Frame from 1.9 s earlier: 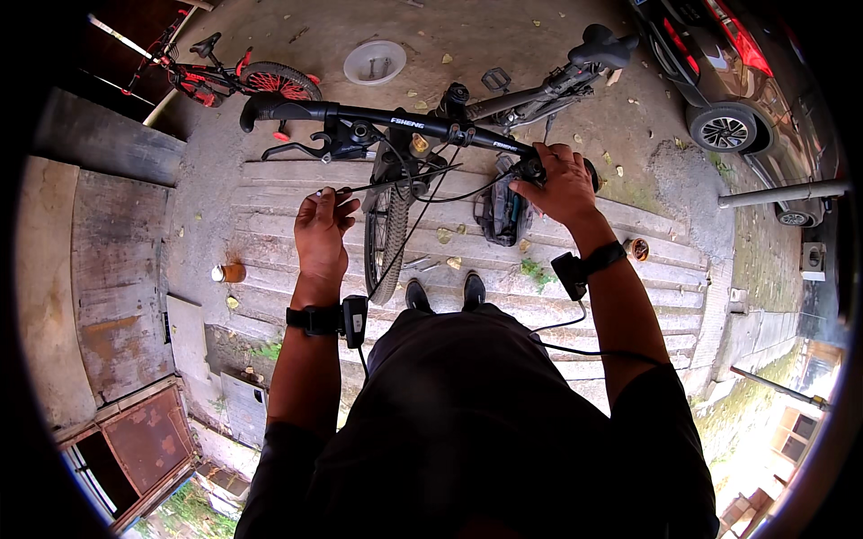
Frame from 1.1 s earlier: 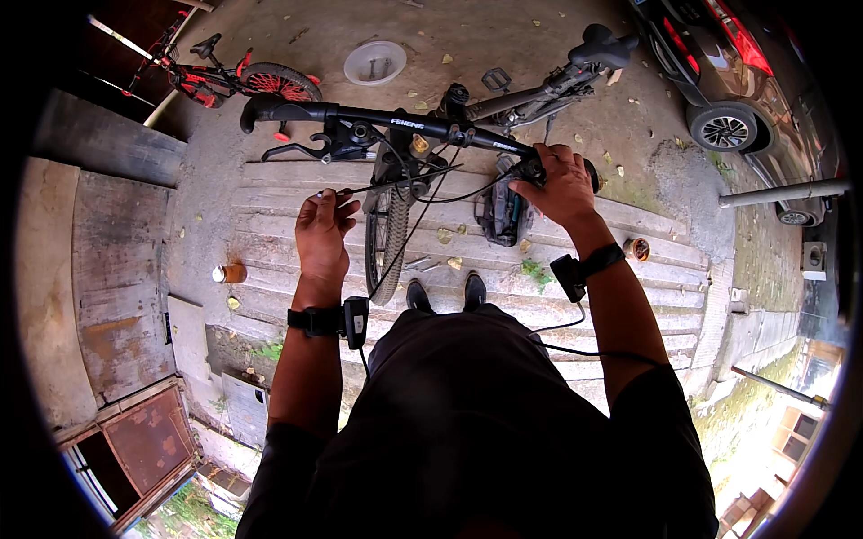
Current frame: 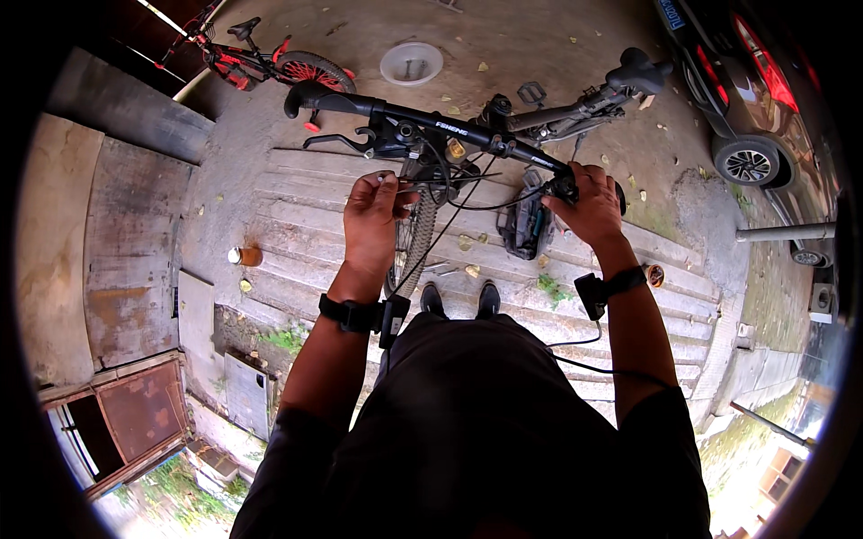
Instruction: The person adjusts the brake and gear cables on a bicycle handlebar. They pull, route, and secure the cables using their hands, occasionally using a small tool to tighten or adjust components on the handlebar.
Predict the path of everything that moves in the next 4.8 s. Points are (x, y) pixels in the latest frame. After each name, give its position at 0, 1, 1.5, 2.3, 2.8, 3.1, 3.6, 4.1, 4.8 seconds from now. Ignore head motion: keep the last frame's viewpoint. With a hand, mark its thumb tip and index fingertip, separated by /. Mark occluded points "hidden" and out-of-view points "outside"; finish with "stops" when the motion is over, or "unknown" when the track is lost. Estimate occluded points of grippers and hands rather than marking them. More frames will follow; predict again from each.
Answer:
left hand: (389, 179)/(392, 178) (393, 178)/(397, 176) (399, 173)/(402, 175) (402, 178)/(405, 182) (405, 181)/(409, 186) (398, 190)/(402, 194) (401, 189)/(406, 193) (398, 194)/(403, 196) (405, 190)/(409, 193)
right hand: (550, 202)/(576, 164) (550, 203)/(575, 163) (551, 203)/(576, 164) (432, 183)/(435, 164) (426, 167)/(426, 156) stops

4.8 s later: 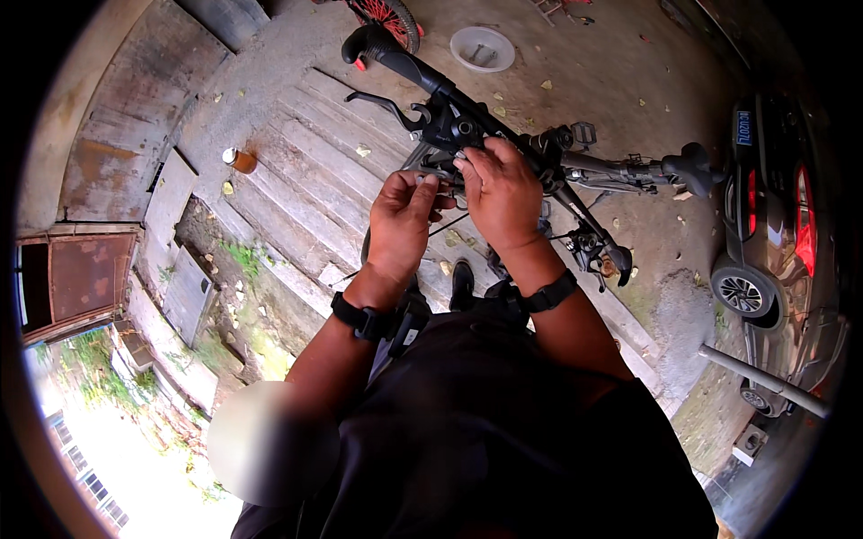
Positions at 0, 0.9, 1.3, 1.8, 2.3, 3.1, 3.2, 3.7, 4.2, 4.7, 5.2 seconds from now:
black mountain bike: (550, 172) (546, 169) (549, 169) (551, 170) (551, 169) (552, 170) (551, 169) (549, 172) (544, 167) (535, 165) (533, 165)
black brake cable: (456, 185) (458, 173) (463, 170) (465, 168) (469, 167) (468, 169) (466, 169) (453, 173) (442, 170) (438, 171) (440, 177)
left hand: (432, 178)/(434, 182) (442, 165)/(443, 172) (443, 158)/(445, 163) (444, 156)/(446, 161) (452, 164)/(453, 165) (450, 169)/(439, 167) (448, 172)/(437, 173) (409, 163)/(419, 162) (410, 146)/(420, 151) (421, 145)/(427, 144) (432, 151)/(432, 147)
right hand: (461, 166)/(470, 155) (466, 166)/(475, 151) (473, 177)/(480, 169) (475, 171)/(486, 162) (480, 176)/(491, 163) (477, 179)/(492, 160) (477, 180)/(490, 160) (471, 187)/(487, 155) (463, 171)/(462, 128) (445, 163)/(433, 121) (451, 165)/(436, 123)

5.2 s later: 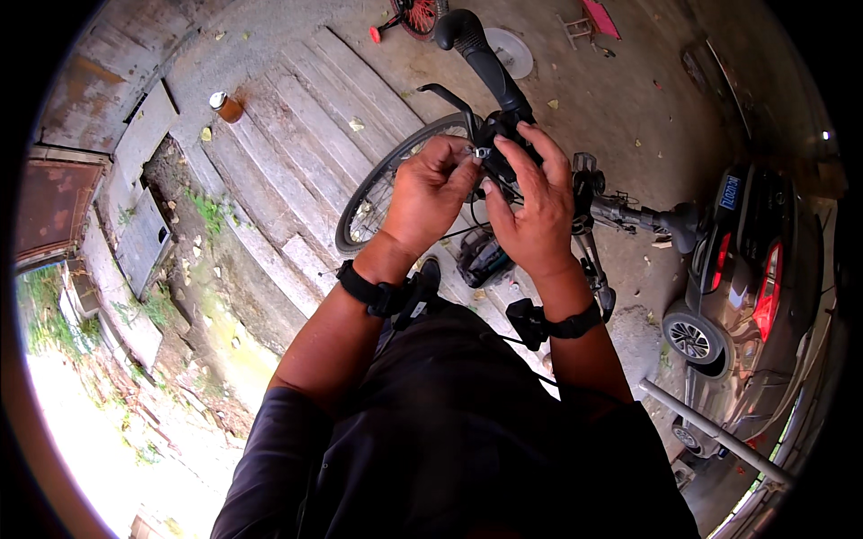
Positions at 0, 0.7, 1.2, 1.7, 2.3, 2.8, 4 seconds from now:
black brake cable: (475, 191) (469, 195) (466, 195) (457, 193) (453, 191) (466, 188) (476, 189)
left hand: (474, 163)/(474, 157) (458, 159)/(459, 144) (466, 161)/(464, 152) (461, 156)/(453, 156) (461, 153)/(460, 166) (465, 192)/(463, 168) (425, 77)/(429, 79)
right hand: (495, 185)/(500, 140) (495, 183)/(501, 138) (495, 183)/(501, 138) (491, 183)/(489, 145) (497, 185)/(486, 144) (500, 189)/(488, 143) (483, 198)/(492, 193)

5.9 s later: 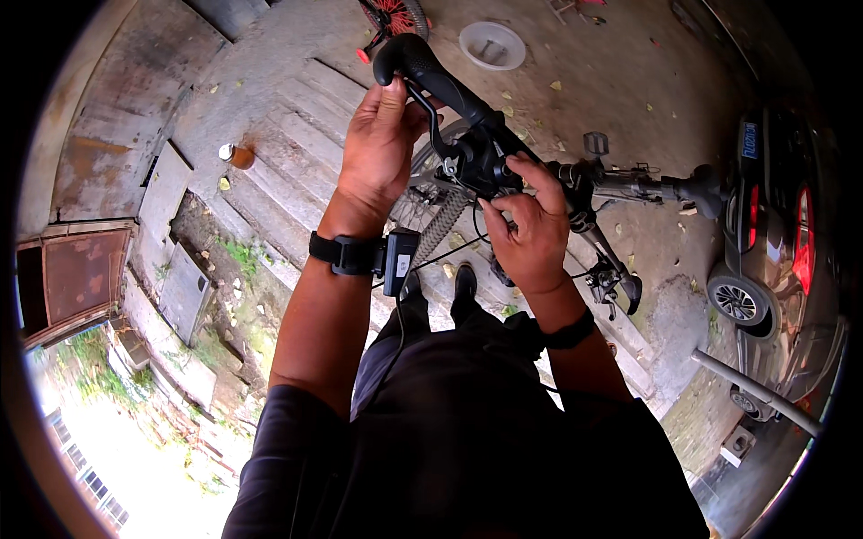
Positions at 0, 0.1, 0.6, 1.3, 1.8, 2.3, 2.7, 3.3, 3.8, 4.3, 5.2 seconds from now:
black brake cable: (481, 199) (482, 199) (491, 202) (496, 207) (498, 204) (499, 208) (499, 205) (495, 218) (490, 220) (480, 218) (479, 221)
left hand: (391, 78)/(418, 72) (392, 78)/(418, 72) (392, 79)/(417, 74) (389, 78)/(416, 80) (391, 82)/(403, 73) (415, 130)/(392, 88) (437, 175)/(383, 83) (441, 172)/(385, 97) (440, 174)/(434, 144) (447, 187)/(447, 184) (455, 196)/(462, 202)
right hand: (488, 202)/(503, 206) (489, 203)/(503, 207) (510, 208)/(513, 198) (497, 217)/(509, 199) (500, 214)/(507, 197) (502, 214)/(506, 199) (503, 215)/(506, 198) (491, 223)/(512, 218) (486, 229)/(502, 223) (482, 225)/(489, 225) (477, 228)/(482, 229)

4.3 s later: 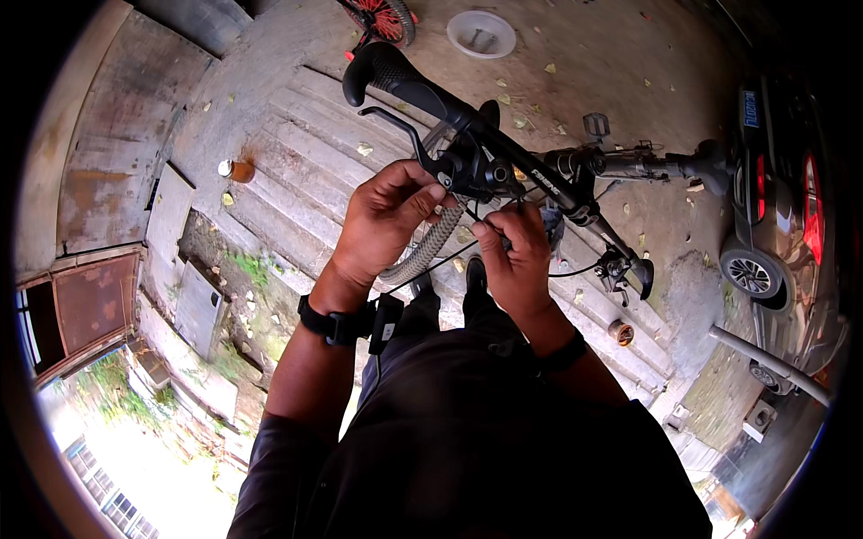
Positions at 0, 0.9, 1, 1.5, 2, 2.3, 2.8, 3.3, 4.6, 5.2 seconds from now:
black mountain bike: (580, 205) (581, 207) (580, 208) (582, 208) (582, 207) (581, 209) (570, 191) (568, 210) (550, 204) (546, 205)
black brake cable: (477, 220) (477, 222) (476, 222) (475, 225) (475, 224) (475, 224) (479, 240) (467, 248) (469, 234) (473, 235)
left hand: (439, 191)/(440, 188) (449, 199)/(457, 204) (451, 200)/(458, 203) (457, 198)/(457, 206) (401, 162)/(391, 141) (433, 199)/(436, 189) (453, 204)/(459, 213) (452, 199)/(452, 208) (440, 179)/(445, 184) (446, 180)/(447, 187)
right hand: (480, 225)/(488, 225) (476, 229)/(481, 230) (476, 230)/(481, 229) (476, 231)/(482, 232) (479, 231)/(483, 232) (479, 230)/(484, 233) (504, 225)/(514, 206) (412, 143)/(399, 95) (396, 92)/(384, 73) (394, 93)/(382, 74)

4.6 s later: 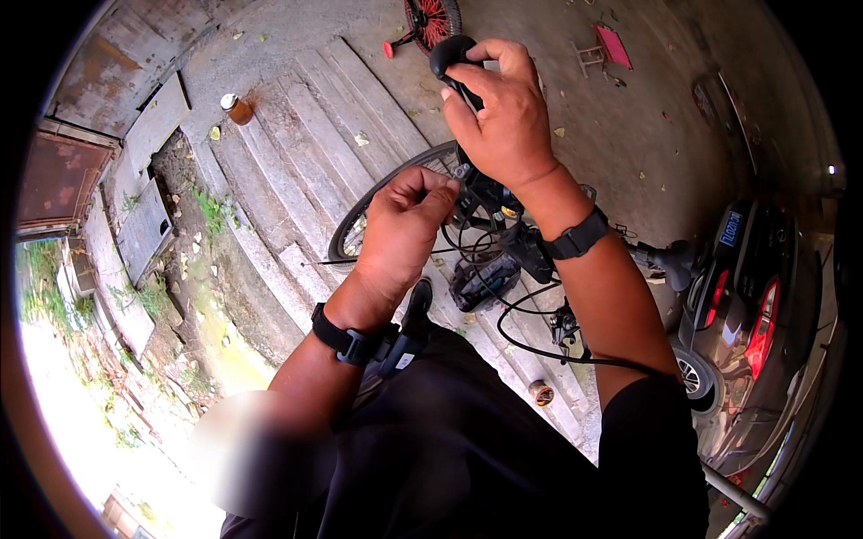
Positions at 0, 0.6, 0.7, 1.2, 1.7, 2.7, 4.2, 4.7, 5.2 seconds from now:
black brake cable: (461, 245) (463, 248) (463, 248) (462, 250) (464, 247) (458, 247) (463, 251) (470, 254) (478, 257)
left hand: (455, 186)/(456, 192) (457, 189)/(455, 196) (456, 189)/(455, 197) (455, 191)/(453, 201) (459, 191)/(459, 199) (450, 190)/(454, 194) (457, 198)/(460, 205) (463, 205)/(464, 214) (475, 209)/(474, 223)

